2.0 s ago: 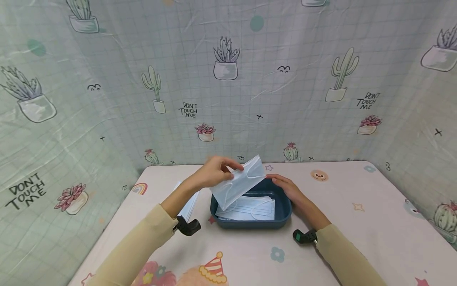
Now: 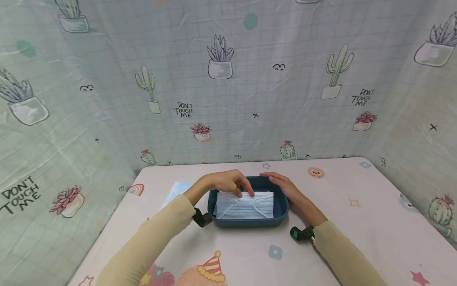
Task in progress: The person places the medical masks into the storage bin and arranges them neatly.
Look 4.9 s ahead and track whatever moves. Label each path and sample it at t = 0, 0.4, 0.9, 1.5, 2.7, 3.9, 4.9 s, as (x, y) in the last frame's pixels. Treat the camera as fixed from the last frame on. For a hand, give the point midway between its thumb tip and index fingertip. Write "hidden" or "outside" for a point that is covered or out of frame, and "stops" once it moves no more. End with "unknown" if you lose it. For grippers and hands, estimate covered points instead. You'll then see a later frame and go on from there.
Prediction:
left hand: (246, 198) (243, 196) (241, 197) (240, 199) (240, 196) (241, 200) (239, 187)

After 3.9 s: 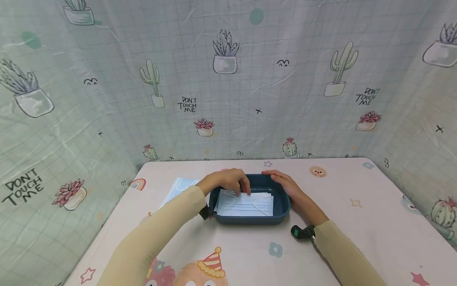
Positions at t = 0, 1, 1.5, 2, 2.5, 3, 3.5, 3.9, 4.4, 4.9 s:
left hand: (242, 196) (240, 182) (226, 173) (195, 173) (173, 179) (170, 187) (168, 192) stops

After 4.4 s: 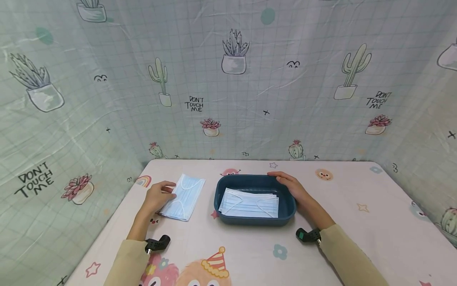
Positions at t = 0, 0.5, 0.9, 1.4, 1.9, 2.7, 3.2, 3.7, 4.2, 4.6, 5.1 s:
light blue medical mask: (184, 197) (183, 198) (183, 197) (183, 197) (183, 196) (180, 195) (179, 196) (179, 196) (177, 192) (177, 189) (176, 185)

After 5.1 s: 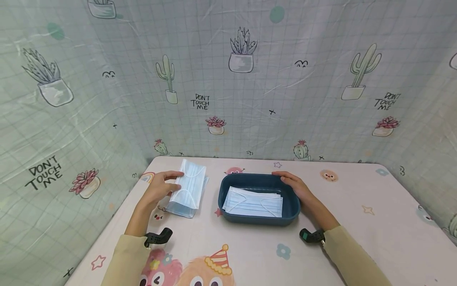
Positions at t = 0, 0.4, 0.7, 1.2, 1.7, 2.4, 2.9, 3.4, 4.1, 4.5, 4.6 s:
light blue medical mask: (188, 184) (191, 180) (192, 178) (194, 176) (198, 175) (202, 175) (208, 176) (214, 179) (217, 180) stops
left hand: (179, 181) (181, 177) (182, 174) (185, 173) (188, 172) (192, 172) (198, 173) (204, 175) (208, 176) stops

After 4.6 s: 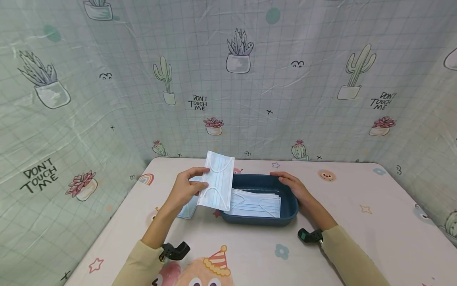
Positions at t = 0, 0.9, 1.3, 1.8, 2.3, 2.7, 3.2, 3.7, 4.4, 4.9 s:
light blue medical mask: (216, 181) (218, 183) (218, 183) (219, 184) (223, 186) (227, 187) (234, 185) (238, 184) (240, 189) (244, 192)
left hand: (207, 178) (209, 179) (209, 179) (210, 180) (214, 181) (218, 182) (225, 179) (231, 176) (235, 179) (241, 182)

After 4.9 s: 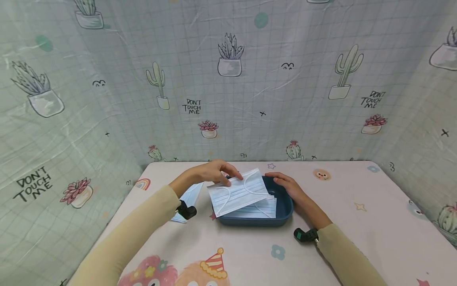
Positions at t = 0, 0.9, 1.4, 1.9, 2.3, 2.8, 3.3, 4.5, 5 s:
light blue medical mask: (239, 192) (243, 194) (247, 191) (247, 194) (247, 198) (248, 200) stops
left hand: (235, 183) (242, 183) (246, 180) (247, 184) (248, 187) (249, 191) (249, 191) (245, 191) (243, 192)

